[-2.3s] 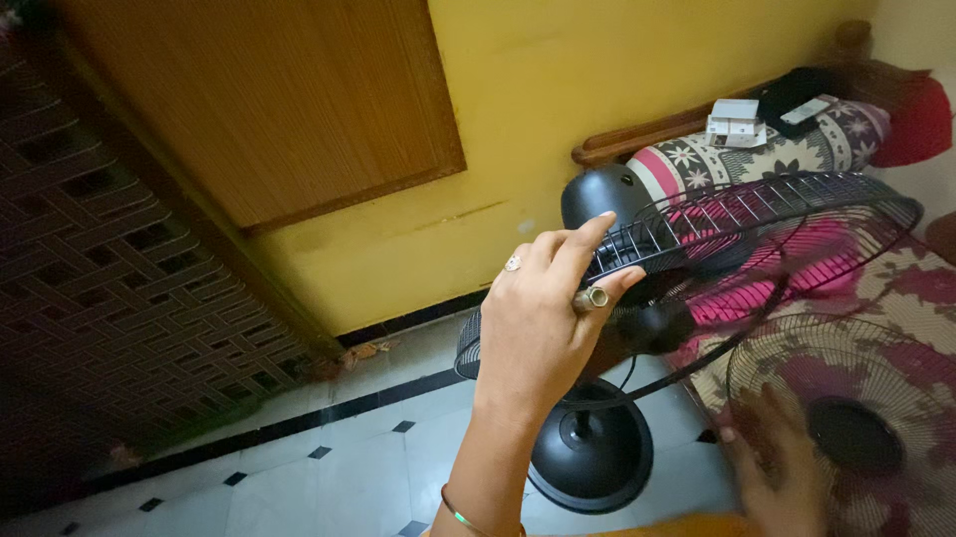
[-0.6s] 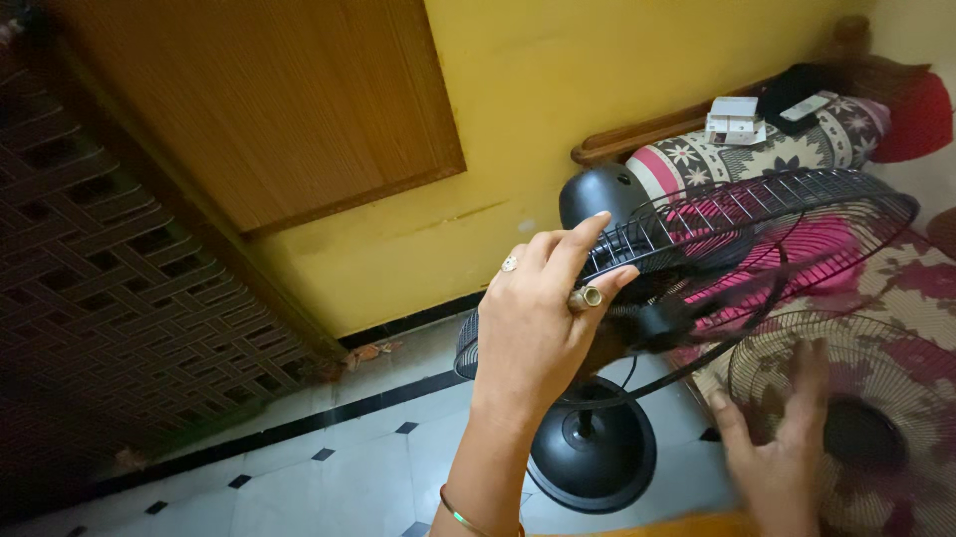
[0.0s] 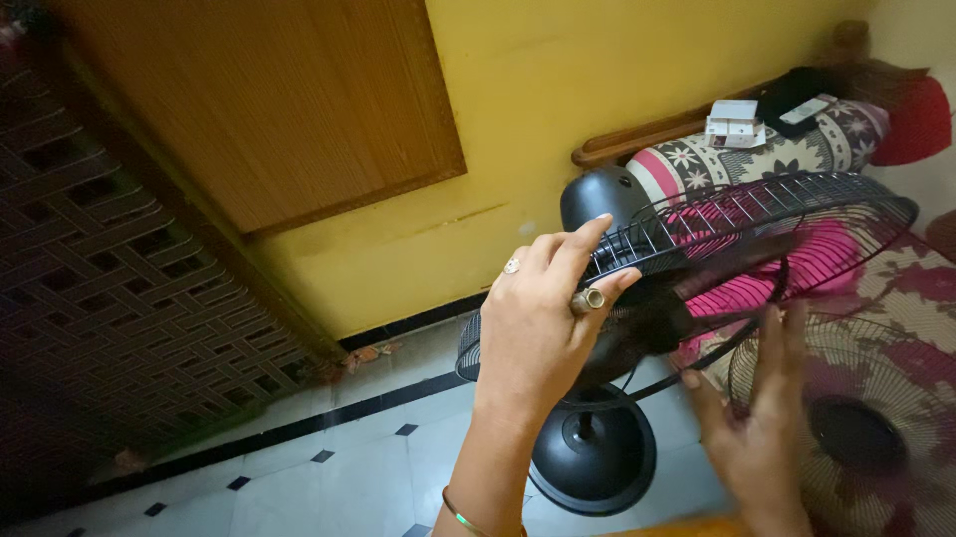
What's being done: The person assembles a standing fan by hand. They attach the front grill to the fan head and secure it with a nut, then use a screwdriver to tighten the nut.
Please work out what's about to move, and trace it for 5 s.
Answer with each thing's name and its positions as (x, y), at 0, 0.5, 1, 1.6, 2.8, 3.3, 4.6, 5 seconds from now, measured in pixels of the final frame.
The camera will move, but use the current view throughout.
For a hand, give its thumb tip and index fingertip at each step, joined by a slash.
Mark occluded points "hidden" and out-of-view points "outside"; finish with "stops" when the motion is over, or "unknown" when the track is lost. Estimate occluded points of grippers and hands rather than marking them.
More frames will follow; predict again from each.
black pedestal fan: (641, 307) (642, 308) (646, 310) (644, 310) (628, 319) (624, 318) (641, 333) (631, 340)
small metal socket tool: (589, 300) (591, 300) (592, 304) (591, 298) (467, 252) (459, 246) (381, 208) (546, 138)
left hand: (638, 276)/(602, 219) (638, 276)/(604, 220) (642, 281)/(606, 223) (638, 277)/(606, 220) (505, 221)/(542, 213) (490, 229)/(533, 211) (434, 205)/(458, 132) (593, 128)/(555, 101)
right hand: (689, 372)/(774, 307) (686, 371)/(773, 303) (679, 368)/(747, 312) (679, 459)/(661, 438) (697, 427)/(704, 392) (686, 427)/(702, 394) (694, 472)/(701, 425) (679, 482)/(692, 432)

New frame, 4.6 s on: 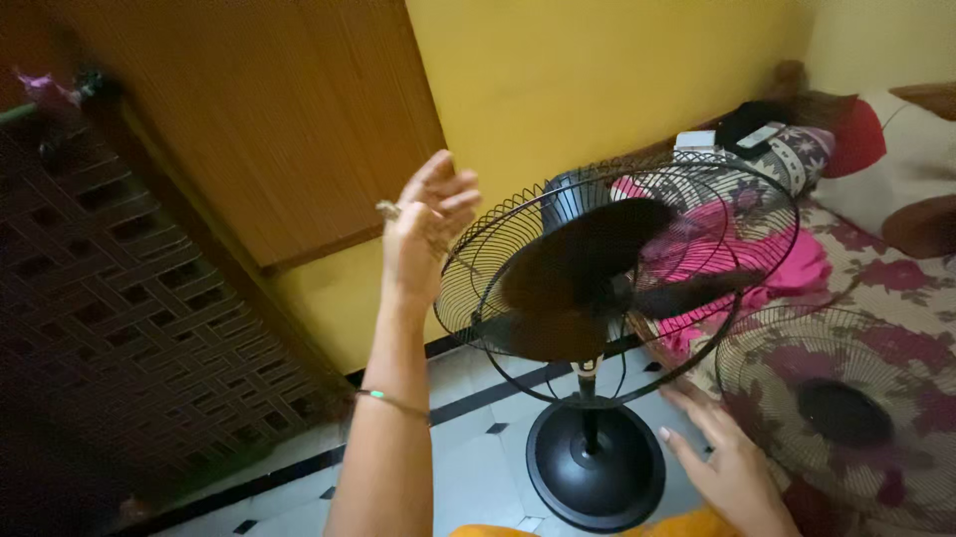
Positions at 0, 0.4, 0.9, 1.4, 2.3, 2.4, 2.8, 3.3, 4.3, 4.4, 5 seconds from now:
small metal socket tool: (391, 210) (508, 149) (528, 169) (517, 172) (521, 176) (518, 182) (519, 180) (513, 176) stops
left hand: (431, 205)/(447, 153) (538, 138)/(514, 124) (548, 161)/(526, 175) (524, 177)/(513, 189) (523, 188)/(513, 199) (521, 192)/(510, 203) (521, 191)/(514, 204) (514, 186)/(508, 198) stops
right hand: (671, 437)/(674, 397) (659, 447)/(666, 403) (641, 478)/(652, 418) (625, 426)/(650, 364) (602, 434)/(606, 409) (591, 446)/(603, 417) (624, 391)/(636, 362) (650, 388)/(660, 355) (656, 401)/(668, 366) stops

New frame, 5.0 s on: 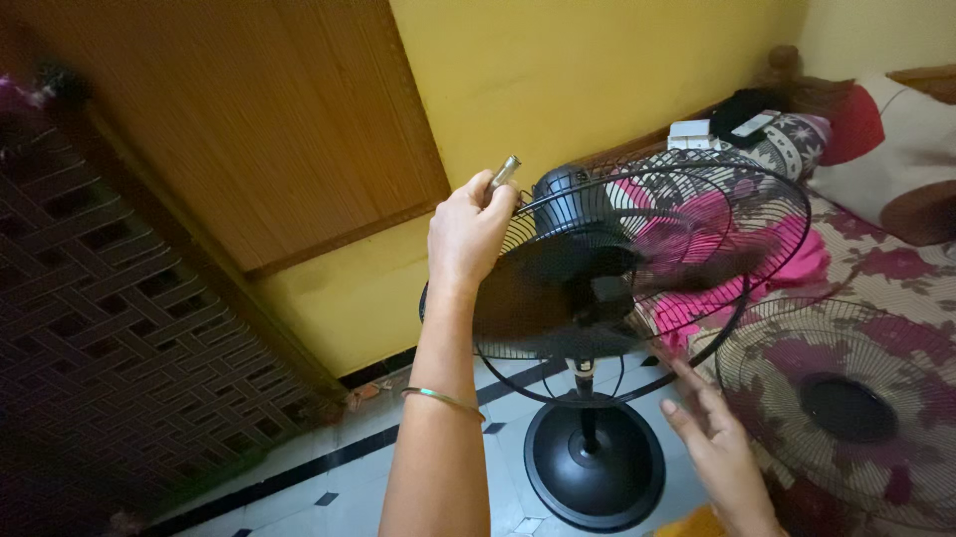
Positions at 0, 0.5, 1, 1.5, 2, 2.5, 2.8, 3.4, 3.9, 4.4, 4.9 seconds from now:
right hand: (666, 399)/(680, 363) (664, 405)/(675, 366) (662, 400)/(671, 364) (663, 404)/(672, 367) (662, 406)/(671, 370) (667, 407)/(679, 373) (670, 410)/(677, 374) (667, 406)/(680, 377) (668, 406)/(679, 371) (633, 337)/(698, 284) (613, 315)/(682, 245)

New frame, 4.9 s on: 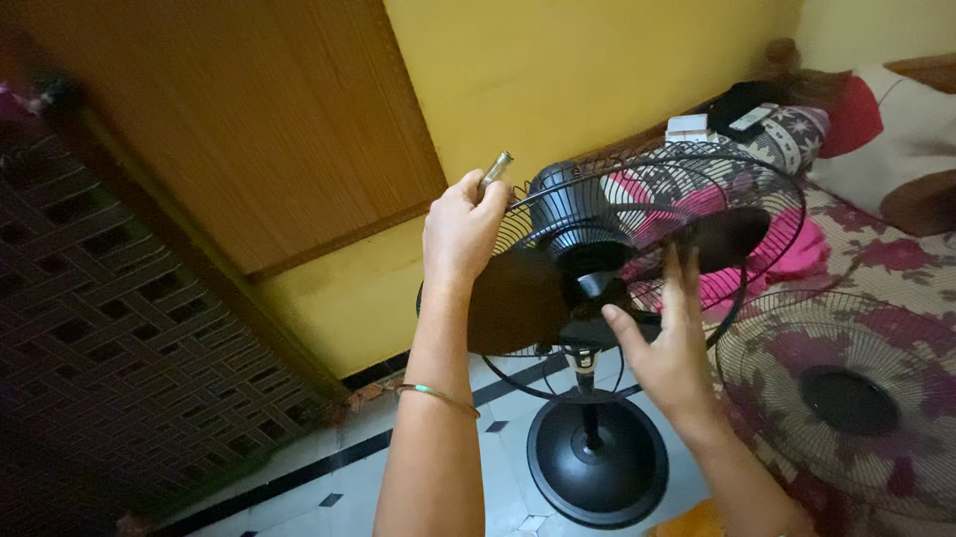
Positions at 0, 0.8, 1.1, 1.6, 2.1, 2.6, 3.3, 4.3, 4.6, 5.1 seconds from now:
right hand: (607, 309)/(675, 239) (690, 430)/(695, 399) (666, 384)/(669, 348) (670, 348)/(681, 316) (627, 327)/(646, 283) (627, 324)/(647, 283) (628, 317)/(662, 278) (668, 448)/(665, 427) (660, 420)/(659, 406) (655, 415)/(653, 399)

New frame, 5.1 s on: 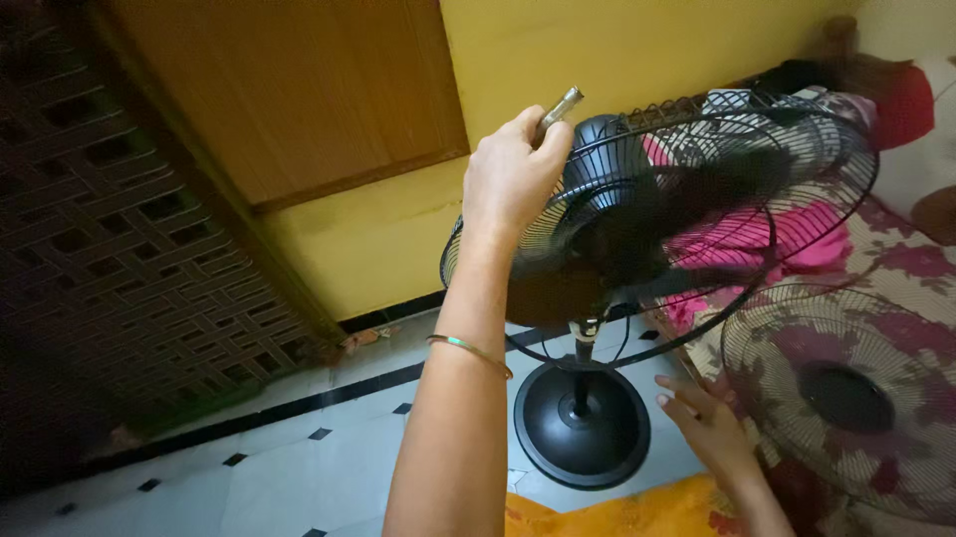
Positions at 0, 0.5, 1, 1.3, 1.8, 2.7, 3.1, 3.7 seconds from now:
right hand: (661, 398)/(660, 383) (672, 412)/(671, 399) (674, 413)/(669, 398) (673, 411)/(668, 397) (674, 412)/(669, 398) (674, 416)/(669, 402) stops

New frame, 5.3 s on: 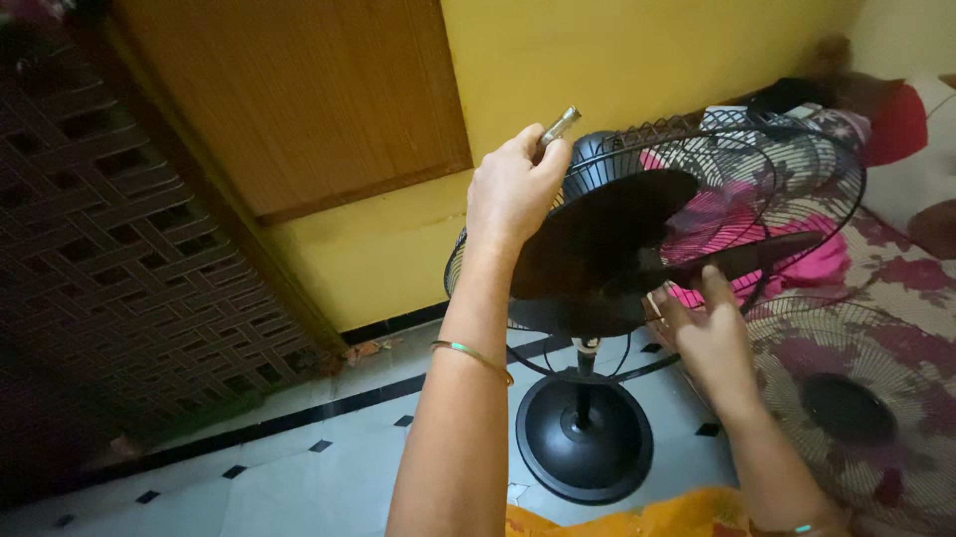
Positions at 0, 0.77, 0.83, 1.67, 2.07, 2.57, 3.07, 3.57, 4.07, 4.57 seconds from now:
small metal socket tool: (559, 128) (557, 145) (561, 151) (558, 131) stops
right hand: (656, 295)/(704, 265) (694, 446)/(684, 424) (689, 445)/(684, 426) (693, 406)/(691, 387) (695, 414)/(690, 399) (694, 414)/(691, 398) (699, 413)/(696, 399) (706, 413)/(697, 394) (713, 421)/(706, 398) (713, 420)/(707, 403)

